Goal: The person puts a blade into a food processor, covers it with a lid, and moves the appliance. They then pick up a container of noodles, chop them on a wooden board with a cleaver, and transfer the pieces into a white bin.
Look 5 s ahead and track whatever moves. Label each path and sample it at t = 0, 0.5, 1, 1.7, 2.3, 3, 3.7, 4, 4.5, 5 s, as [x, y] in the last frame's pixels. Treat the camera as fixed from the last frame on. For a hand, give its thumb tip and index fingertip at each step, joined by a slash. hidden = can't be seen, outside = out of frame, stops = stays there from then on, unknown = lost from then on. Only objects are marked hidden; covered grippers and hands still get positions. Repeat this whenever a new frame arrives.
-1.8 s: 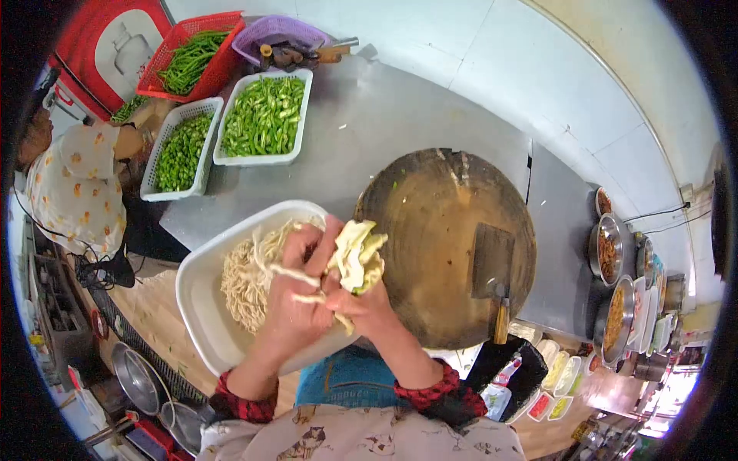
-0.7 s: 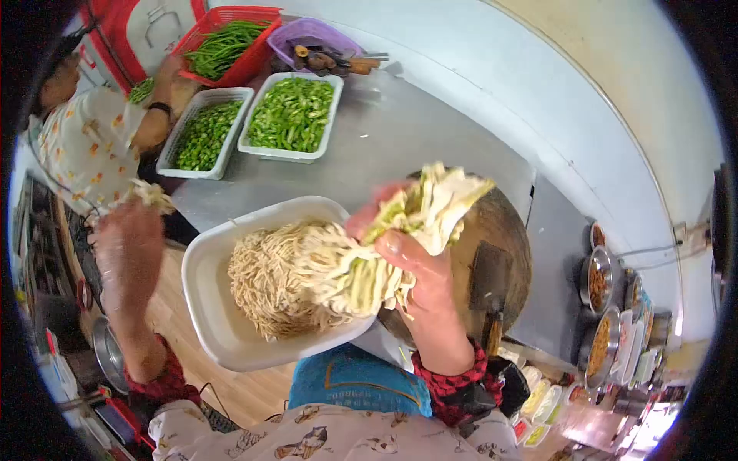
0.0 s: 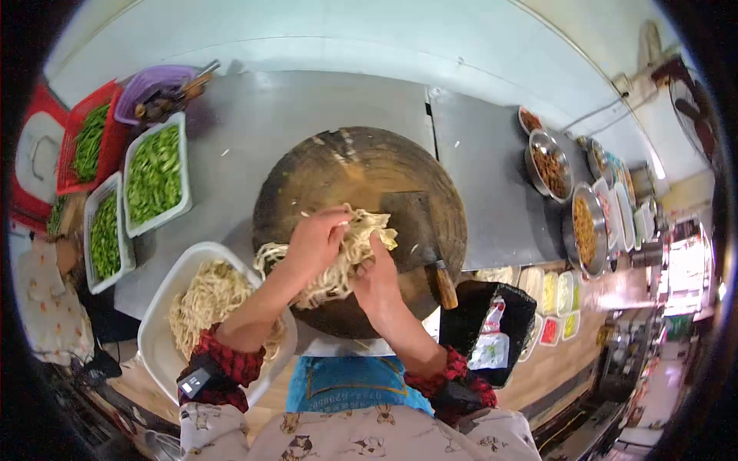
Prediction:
bunch of pale noodle strips: [332, 256] [376, 220] [422, 214] [447, 193] [447, 193] [380, 229] [380, 227] [389, 220] [421, 219] [435, 217]
cleaver with wooden handle: [413, 233] [413, 230] [449, 211] [455, 220] [536, 229] [418, 237] [409, 223] [425, 227] [490, 231] [513, 249]
left hand: [350, 236]/[347, 210] [374, 259]/[371, 213] [418, 252]/[409, 220] [407, 218]/[408, 198] [481, 220]/[486, 206] [407, 259]/[413, 241] [409, 254]/[408, 235] [413, 245]/[413, 230] [436, 226]/[443, 221] [440, 254]/[450, 241]
right hand: [375, 232]/[359, 228] [436, 272]/[450, 252] [465, 256]/[470, 234] [465, 272]/[471, 247] [522, 268]/[532, 259] [440, 280]/[442, 268] [434, 267]/[439, 261] [451, 275]/[456, 270] [489, 271]/[497, 268] [510, 293]/[513, 284]

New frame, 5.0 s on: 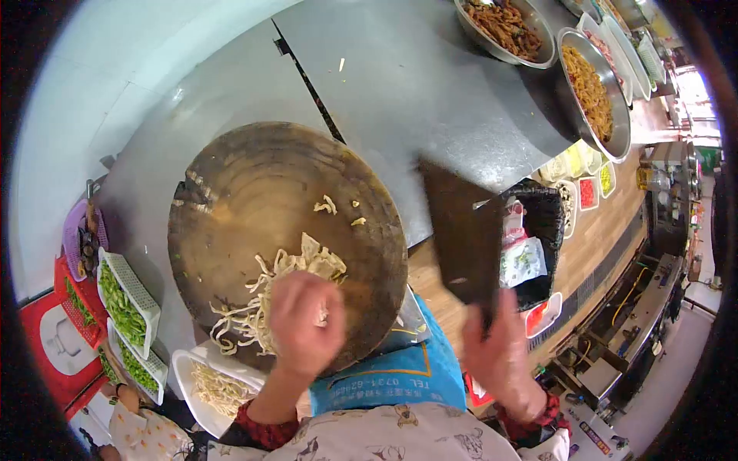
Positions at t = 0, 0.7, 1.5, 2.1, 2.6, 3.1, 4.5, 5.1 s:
bunch of pale noodle strips: [274, 297] [253, 301] [252, 306] [247, 305] [250, 313] [249, 313] [240, 305] [236, 311]
cleaver with wooden handle: [465, 234] [297, 241] [293, 259] [286, 253] [305, 282] [304, 281] [290, 220] [266, 264]
left hand: [336, 302]/[337, 285] [320, 281]/[311, 264] [325, 289]/[315, 269] [317, 283]/[308, 270] [328, 301]/[313, 282] [321, 289]/[310, 277] [299, 285]/[290, 277] [302, 286]/[290, 276]
right hand: [472, 314]/[478, 295] [352, 291]/[352, 288] [350, 312]/[349, 303] [338, 293]/[340, 290] [359, 325]/[361, 327] [363, 330]/[364, 324] [327, 270]/[341, 264] [329, 314]/[327, 305]

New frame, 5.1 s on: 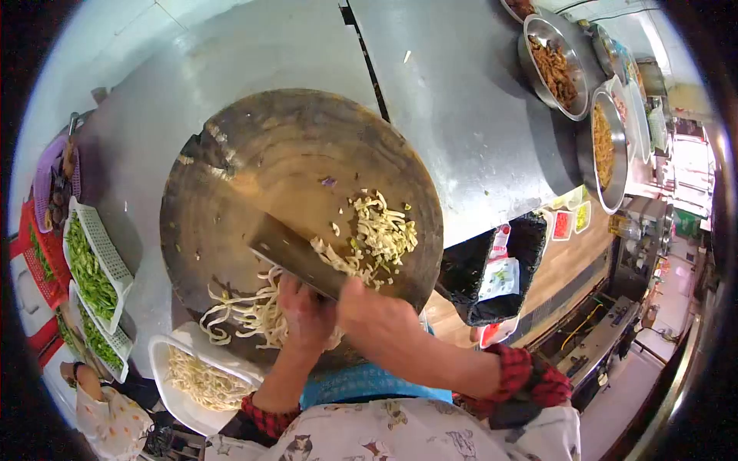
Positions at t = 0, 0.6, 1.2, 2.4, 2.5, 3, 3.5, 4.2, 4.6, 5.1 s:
bunch of pale noodle strips: [268, 311] [261, 314] [264, 312] [301, 310] [288, 311] [269, 319] stops
cleaver with wooden handle: [300, 256] [286, 258] [328, 286] [360, 303] [366, 301] [339, 308] [327, 263] [333, 265] [329, 285] [342, 306]
left hand: [335, 284]/[323, 271] [334, 283]/[325, 270] [337, 301]/[329, 286] [310, 311]/[308, 292] [316, 290]/[305, 264] [339, 304]/[319, 286] [333, 296]/[322, 282] [329, 292]/[319, 281] [330, 299]/[319, 282] [335, 297]/[320, 282]
right hand: [368, 317]/[371, 309] [346, 312]/[347, 301] [380, 333]/[384, 328] [406, 356]/[418, 346] [404, 358]/[412, 347] [402, 347]/[406, 348] [361, 300]/[370, 297] [379, 313]/[392, 310] [384, 327]/[391, 325] [398, 355]/[403, 353]

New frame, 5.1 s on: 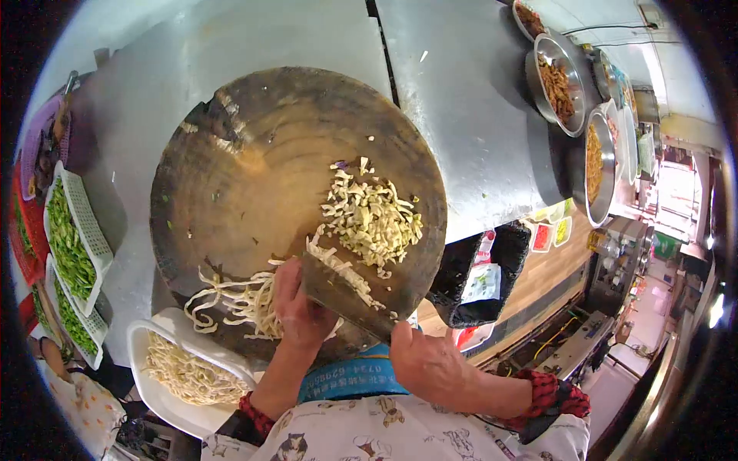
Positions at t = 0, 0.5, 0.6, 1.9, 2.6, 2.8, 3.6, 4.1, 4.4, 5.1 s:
bunch of pale noodle strips: [263, 302] [261, 305] [260, 304] [258, 304] [258, 303] [254, 303] [248, 303] [257, 308] [260, 303] [249, 302]
cleaver with wooden handle: [346, 295] [328, 265] [344, 293] [332, 244] [333, 271] [337, 297] [287, 265] [346, 309] [327, 283] [289, 267]
left hand: [338, 286]/[323, 269] [325, 285]/[319, 276] [330, 283]/[321, 271] [314, 292]/[307, 281] [315, 296]/[306, 288] [316, 294]/[309, 282] [318, 292]/[305, 278] [309, 301]/[306, 292] [311, 300]/[307, 292] [309, 299]/[300, 287]
right hand: [402, 347]/[408, 344] [384, 327]/[403, 322] [399, 344]/[413, 340] [368, 303]/[390, 298] [373, 325]/[395, 318] [378, 349]/[395, 344] [336, 324]/[352, 317] [385, 355]/[404, 349] [369, 329]/[387, 324] [329, 302]/[348, 293]

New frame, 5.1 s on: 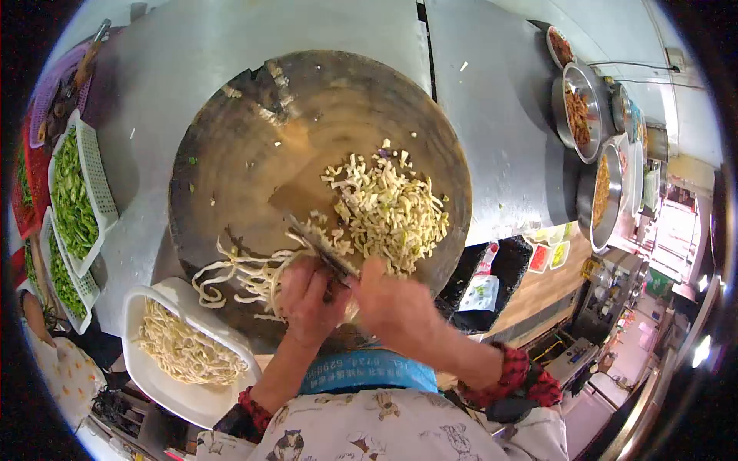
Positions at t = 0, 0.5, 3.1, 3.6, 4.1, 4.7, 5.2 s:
bunch of pale noodle strips: [271, 279] [275, 281] [256, 433] hidden hidden hidden hidden
cleaver with wooden handle: [319, 248] [361, 299] [412, 288] outside outside [156, 457] [129, 445]
left hand: [331, 283]/[326, 270] [333, 289]/[332, 279] [309, 444]/[297, 449] outside outside [231, 452]/[230, 450] [170, 458]/[170, 457]
right hand: [356, 286]/[375, 280] [391, 347]/[410, 343] [432, 349]/[439, 285] outside outside [157, 458]/[157, 457] [128, 445]/[128, 444]

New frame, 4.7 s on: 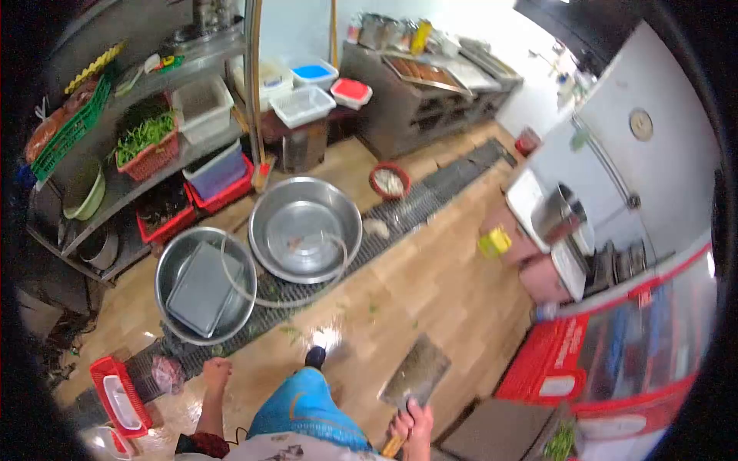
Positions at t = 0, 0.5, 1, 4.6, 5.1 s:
cleaver with wooden handle: [415, 373] [480, 232] [453, 143] hidden hidden
left hand: [228, 361]/[232, 364] [365, 192]/[365, 191] [319, 161]/[317, 162] unknown
right hand: [414, 400]/[413, 408] [487, 245]/[488, 255] [460, 150]/[465, 156] unknown

